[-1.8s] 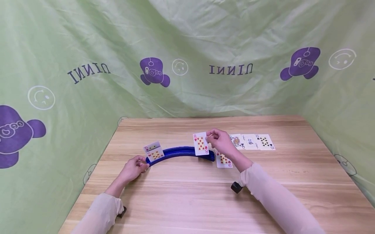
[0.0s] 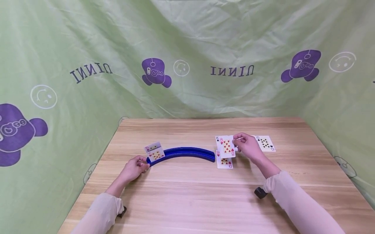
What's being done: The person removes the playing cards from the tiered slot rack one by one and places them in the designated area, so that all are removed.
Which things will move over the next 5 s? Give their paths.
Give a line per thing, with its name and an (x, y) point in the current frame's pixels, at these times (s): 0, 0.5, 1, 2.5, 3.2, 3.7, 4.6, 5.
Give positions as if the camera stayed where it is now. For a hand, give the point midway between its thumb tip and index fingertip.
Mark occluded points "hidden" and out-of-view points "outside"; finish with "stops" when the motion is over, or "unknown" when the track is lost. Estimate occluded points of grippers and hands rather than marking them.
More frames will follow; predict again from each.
eight of hearts playing card: (227, 147) (232, 149) (236, 152) (240, 158) stops
right hand: (234, 140) (239, 142) (243, 145) (246, 151) (232, 149) (223, 148) (209, 148) (200, 149)

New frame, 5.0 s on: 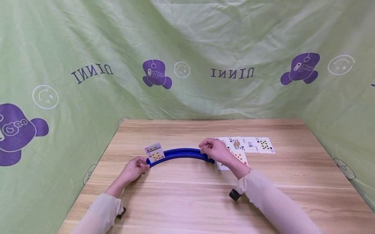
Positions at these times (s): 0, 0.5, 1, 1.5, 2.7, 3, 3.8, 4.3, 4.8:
seven of hearts playing card: (156, 156) (156, 156) (156, 156) (156, 156) (156, 156) (156, 156) (158, 156) (162, 154) (170, 155)
right hand: (200, 150) (190, 151) (184, 151) (178, 151) (165, 152) (163, 152) (163, 152) (166, 149) (173, 148)

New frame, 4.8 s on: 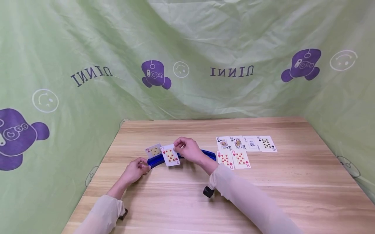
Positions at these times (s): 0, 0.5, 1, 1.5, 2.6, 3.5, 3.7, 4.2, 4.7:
seven of hearts playing card: (171, 155) (179, 154) (187, 151) (196, 150) (217, 150) (234, 150) (237, 150) (249, 153) (255, 156)
right hand: (173, 148) (181, 146) (190, 143) (200, 142) (222, 142) (240, 142) (244, 142) (255, 144) (261, 146)

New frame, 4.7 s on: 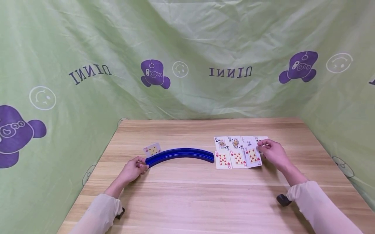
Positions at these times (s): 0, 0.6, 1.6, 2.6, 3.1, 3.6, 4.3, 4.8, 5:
right hand: (259, 146) (260, 151) (249, 148) (218, 143) (204, 143) (194, 144) (180, 146) (172, 146) (170, 147)

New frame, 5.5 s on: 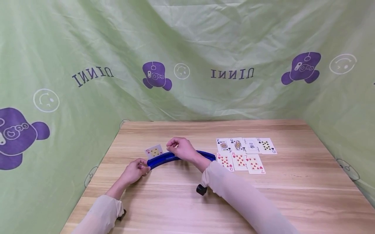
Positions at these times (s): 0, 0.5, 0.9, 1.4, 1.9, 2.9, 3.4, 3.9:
six of hearts playing card: (154, 151) (154, 151) (154, 153) (154, 153) (159, 149) (178, 150) (188, 150) (199, 150)
right hand: (167, 148) (163, 149) (160, 149) (160, 150) (165, 146) (183, 144) (193, 144) (205, 144)

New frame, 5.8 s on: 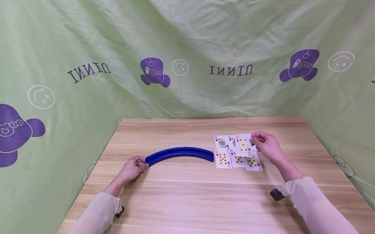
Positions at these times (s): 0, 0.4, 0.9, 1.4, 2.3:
six of hearts playing card: (244, 145) (252, 147) (262, 151) (269, 156) hidden
right hand: (252, 139) (261, 141) (269, 144) (275, 148) unknown

